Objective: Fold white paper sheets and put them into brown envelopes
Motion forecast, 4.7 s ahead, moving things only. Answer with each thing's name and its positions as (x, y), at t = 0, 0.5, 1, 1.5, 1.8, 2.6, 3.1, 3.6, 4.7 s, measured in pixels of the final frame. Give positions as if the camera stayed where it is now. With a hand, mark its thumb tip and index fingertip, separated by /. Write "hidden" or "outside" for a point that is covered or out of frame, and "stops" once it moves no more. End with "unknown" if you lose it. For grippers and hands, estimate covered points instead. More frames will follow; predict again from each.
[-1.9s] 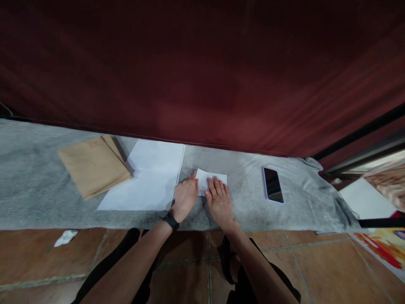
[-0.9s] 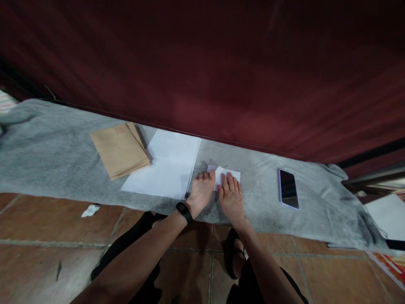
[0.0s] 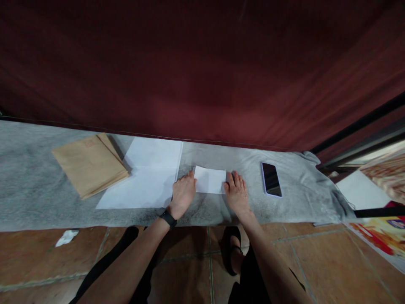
folded white paper sheet: (210, 181) (209, 180) (209, 181) (217, 169) (209, 176) (211, 182) (208, 185) stops
left hand: (194, 180)/(192, 177) (193, 179)/(192, 178) (197, 179)/(194, 174) (198, 167)/(196, 161) (205, 179)/(202, 168) (199, 180)/(197, 182) (194, 185)/(194, 181) (213, 197)/(212, 181) (197, 191)/(193, 175)
right hand: (227, 184)/(230, 173) (202, 195)/(204, 180) (206, 193)/(208, 179) (225, 175)/(221, 176) (219, 180)/(217, 178) (228, 175)/(227, 175) (224, 182)/(221, 173) (215, 184)/(214, 174) (221, 194)/(225, 181)

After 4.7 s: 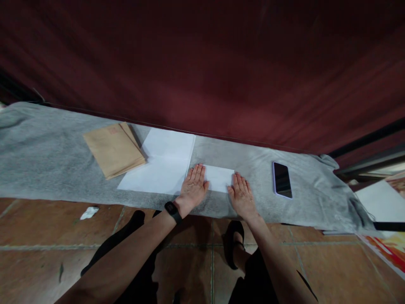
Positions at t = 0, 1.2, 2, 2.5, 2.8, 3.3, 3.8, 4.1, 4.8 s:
folded white paper sheet: (218, 179) (217, 178) (217, 178) (216, 178) (218, 178) (220, 163) (217, 176) stops
left hand: (206, 183)/(204, 168) (208, 188)/(207, 173) (215, 184)/(218, 170) (206, 178)/(207, 165) (207, 175)/(210, 163) (207, 171)/(213, 171) (202, 182)/(211, 181) (202, 184)/(212, 180) (205, 187)/(213, 185)
right hand: (229, 188)/(234, 176) (223, 191)/(229, 177) (217, 179)/(220, 169) (226, 180)/(228, 168) (231, 176)/(228, 165) (238, 173)/(230, 170) (237, 185)/(226, 180) (218, 183)/(214, 175) (216, 184)/(213, 173)

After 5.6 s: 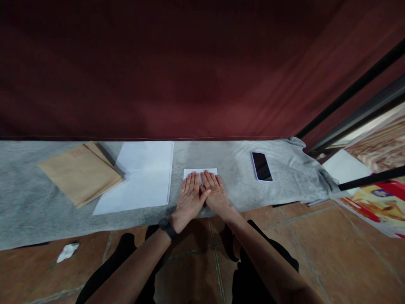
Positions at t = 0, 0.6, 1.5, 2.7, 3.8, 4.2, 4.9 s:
left hand: (208, 191)/(198, 176) (201, 189)/(193, 176) (196, 184)/(191, 171) (206, 196)/(202, 180) (202, 198)/(186, 181) (207, 192)/(199, 175) (203, 186)/(199, 172)
right hand: (203, 189)/(202, 175) (213, 182)/(216, 171) (209, 183)/(212, 171) (214, 184)/(214, 171) (215, 199)/(216, 182) (210, 190)/(212, 175) (207, 184)/(210, 172)

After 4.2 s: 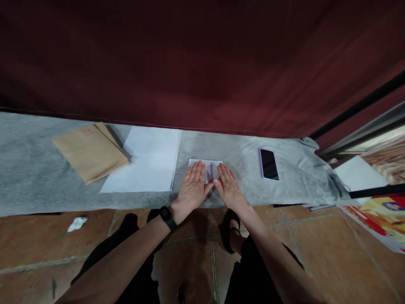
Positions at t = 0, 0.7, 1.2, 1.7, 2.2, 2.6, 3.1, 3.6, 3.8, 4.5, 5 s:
left hand: (210, 183)/(204, 166) (207, 177)/(203, 163) (199, 175)/(193, 162) (205, 184)/(206, 169) (201, 184)/(198, 169) (199, 185)/(193, 170) (206, 191)/(207, 176) (202, 184)/(197, 169) (199, 183)/(200, 172) (196, 165)/(196, 161) (198, 172)/(197, 164)
right hand: (214, 182)/(217, 167) (211, 176)/(215, 164) (215, 176)/(222, 164) (207, 182)/(210, 168) (209, 186)/(214, 171) (214, 188)/(219, 172) (209, 190)/(210, 174) (214, 184)/(218, 170) (212, 184)/(216, 170) (224, 169)/(221, 170) (229, 164)/(226, 167)

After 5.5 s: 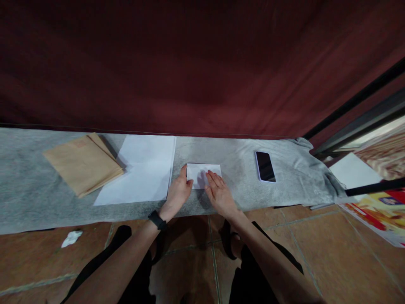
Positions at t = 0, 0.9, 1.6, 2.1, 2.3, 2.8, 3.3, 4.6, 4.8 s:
left hand: (190, 180)/(187, 167) (201, 190)/(192, 174) (203, 181)/(202, 168) (195, 180)/(189, 166) (190, 179)/(185, 166) (198, 190)/(196, 177) (191, 175)/(193, 163) (194, 195)/(199, 194) (191, 193)/(198, 191)
right hand: (207, 188)/(206, 173) (211, 193)/(215, 178) (206, 180)/(209, 169) (214, 179)/(219, 167) (219, 179)/(222, 167) (212, 188)/(213, 175) (219, 172)/(216, 162) (226, 190)/(219, 190) (223, 189)/(218, 188)

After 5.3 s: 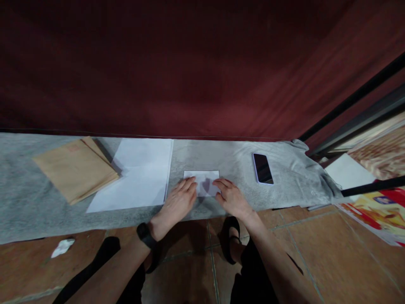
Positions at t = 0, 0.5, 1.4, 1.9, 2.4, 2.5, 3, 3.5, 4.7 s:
folded white paper sheet: (202, 183) (201, 183) (203, 183) (203, 183) (202, 184) (201, 183) (202, 184) (200, 173) (203, 182)
left hand: (195, 194)/(198, 187) (200, 191)/(202, 177) (198, 189)/(190, 173) (195, 191)/(193, 176) (201, 196)/(200, 181) (202, 196)/(201, 181) (201, 192)/(200, 179) (193, 177)/(194, 160) (194, 195)/(200, 180)
right hand: (216, 192)/(210, 185) (201, 189)/(203, 177) (213, 187)/(217, 174) (216, 187)/(218, 174) (215, 179)/(211, 169) (215, 179)/(211, 169) (216, 179)/(215, 170) (218, 171)/(215, 173) (202, 189)/(201, 178)

